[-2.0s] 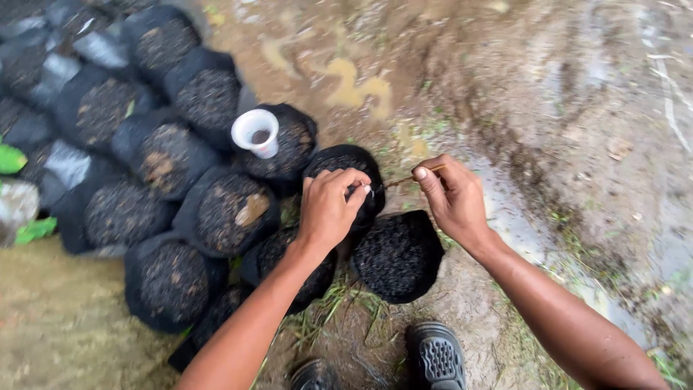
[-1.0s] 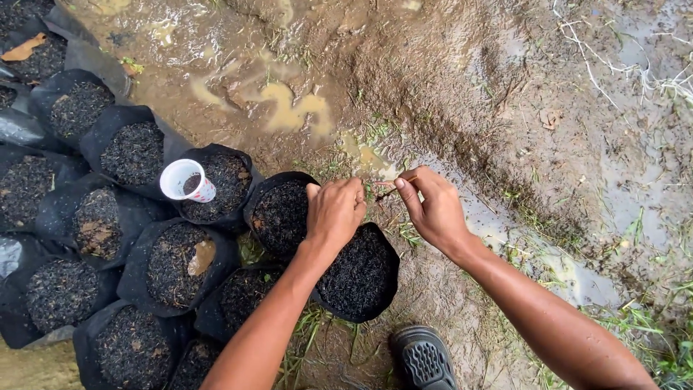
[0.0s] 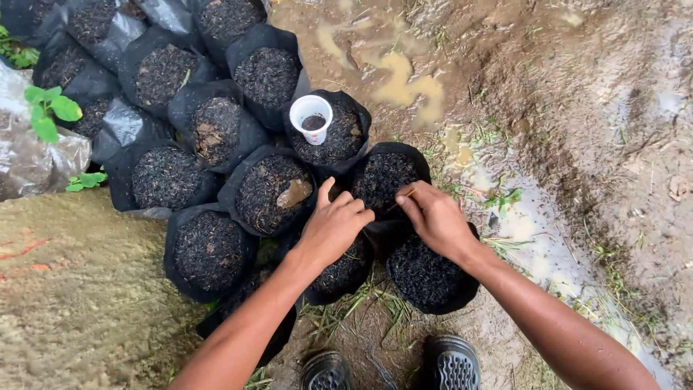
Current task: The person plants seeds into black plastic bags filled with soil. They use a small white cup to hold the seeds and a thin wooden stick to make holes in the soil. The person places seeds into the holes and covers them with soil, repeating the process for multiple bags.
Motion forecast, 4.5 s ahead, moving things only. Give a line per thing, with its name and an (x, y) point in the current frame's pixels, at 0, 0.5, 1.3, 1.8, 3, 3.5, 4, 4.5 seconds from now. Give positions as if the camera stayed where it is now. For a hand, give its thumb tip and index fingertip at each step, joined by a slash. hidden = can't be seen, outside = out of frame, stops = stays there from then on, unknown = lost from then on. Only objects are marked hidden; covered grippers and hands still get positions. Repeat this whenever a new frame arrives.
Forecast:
thin wooden stick: (403, 197) (423, 186) (411, 181) (381, 197) (415, 159) (430, 171) (419, 187) (402, 203)
left hand: (368, 224)/(365, 222) (390, 230)/(391, 225) (351, 211)/(363, 214) (345, 203)/(358, 201) (352, 173)/(350, 177) (354, 208)/(361, 205) (363, 224)/(368, 227) (366, 224)/(368, 227)
right hand: (398, 199)/(398, 200) (424, 184)/(420, 189) (407, 181)/(405, 183) (378, 195)/(376, 198) (416, 159)/(417, 163) (427, 175)/(429, 177) (414, 189)/(416, 193) (400, 206)/(401, 214)

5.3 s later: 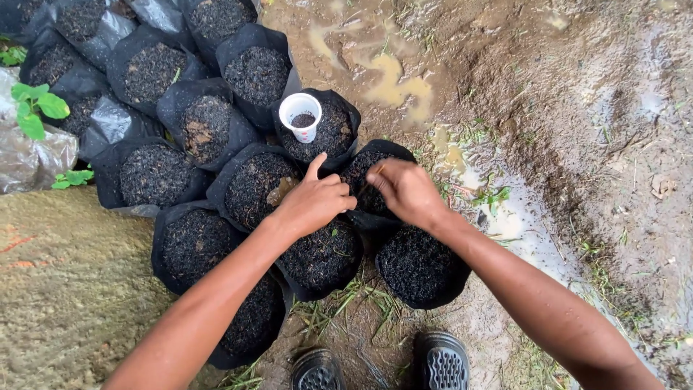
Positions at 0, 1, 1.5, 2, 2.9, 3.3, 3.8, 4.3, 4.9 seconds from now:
thin wooden stick: (370, 180) (398, 180) (420, 165) (391, 150) (369, 151) (366, 163) (384, 194) (414, 178) (379, 174)
left hand: (346, 208)/(346, 206) (369, 223)/(377, 225) (398, 222)/(411, 222) (401, 223)/(415, 218) (337, 210)/(348, 207) (345, 210)/(348, 207) (353, 222)/(358, 215) (369, 224)/(376, 223) (357, 214)/(356, 214)
right hand: (370, 178)/(370, 186) (395, 182)/(394, 185) (420, 164)/(421, 168) (390, 149)/(394, 154) (367, 152)/(369, 160) (367, 164)/(367, 171) (382, 193)/(380, 195) (411, 180)/(410, 183) (375, 174)/(376, 175)

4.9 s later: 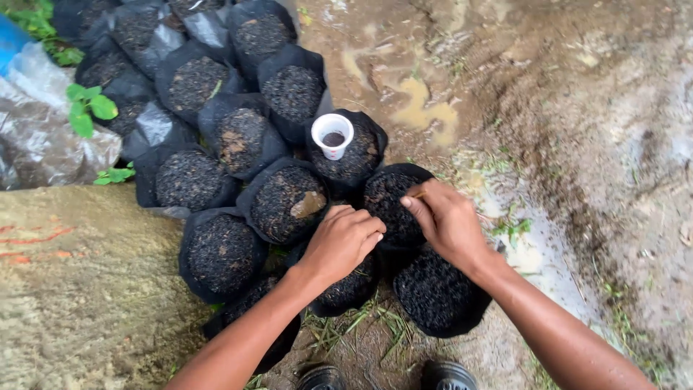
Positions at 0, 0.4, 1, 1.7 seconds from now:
thin wooden stick: (407, 199) (291, 183) (259, 186) (262, 194)
left hand: (381, 236)/(380, 235) (282, 203)/(282, 193) (263, 196)/(255, 185) (266, 205)/(261, 192)
right hand: (404, 199)/(404, 200) (288, 183)/(287, 186) (259, 190)/(263, 188) (263, 195)/(263, 193)

